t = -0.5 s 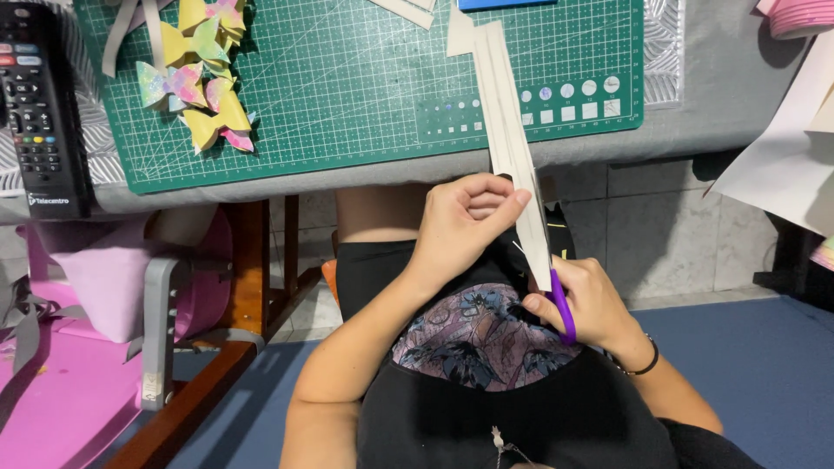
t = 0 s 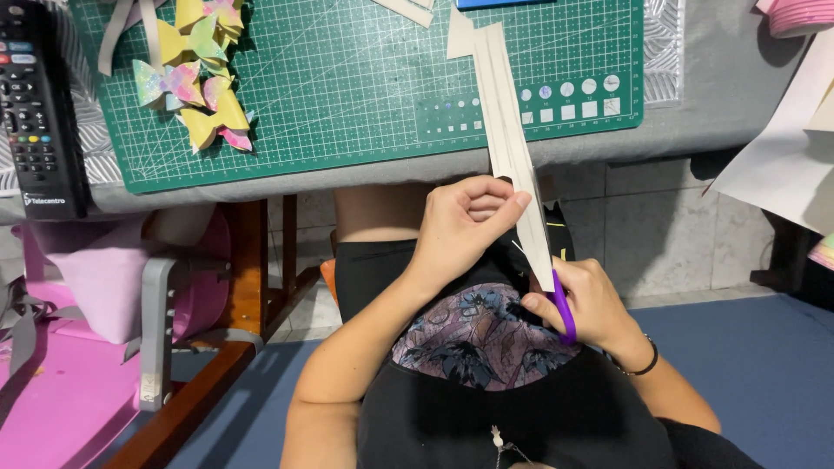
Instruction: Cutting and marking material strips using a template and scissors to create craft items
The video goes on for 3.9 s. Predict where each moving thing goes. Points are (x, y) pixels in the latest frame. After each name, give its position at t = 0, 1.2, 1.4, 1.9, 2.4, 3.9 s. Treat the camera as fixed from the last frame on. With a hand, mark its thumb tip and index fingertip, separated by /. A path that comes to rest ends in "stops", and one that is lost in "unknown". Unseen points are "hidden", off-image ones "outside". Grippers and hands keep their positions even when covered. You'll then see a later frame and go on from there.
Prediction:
cream material strip with marked lines: (511, 151) (513, 165) (513, 166) (517, 173) (517, 175) (518, 187)

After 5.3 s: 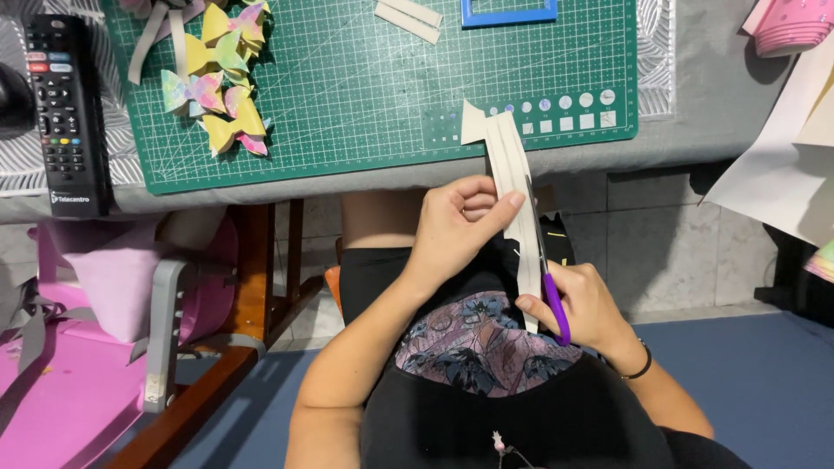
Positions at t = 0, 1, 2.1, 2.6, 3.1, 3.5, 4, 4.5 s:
cream material strip with marked lines: (520, 208) (522, 219) (519, 224) (519, 226) (521, 231) (521, 232) (515, 230) (511, 199)
left hand: (519, 199)/(515, 196) (516, 202)/(513, 203) (516, 196)/(512, 197) (516, 191)/(514, 188) (516, 197)/(511, 196) (516, 197)/(511, 196) (504, 172)/(503, 163) (512, 185)/(508, 175)
right hand: (519, 297)/(552, 302) (514, 297)/(550, 298) (511, 299)/(544, 297) (512, 297)/(539, 299) (509, 298)/(533, 293) (510, 295)/(534, 296) (508, 296)/(532, 300) (503, 292)/(526, 287)

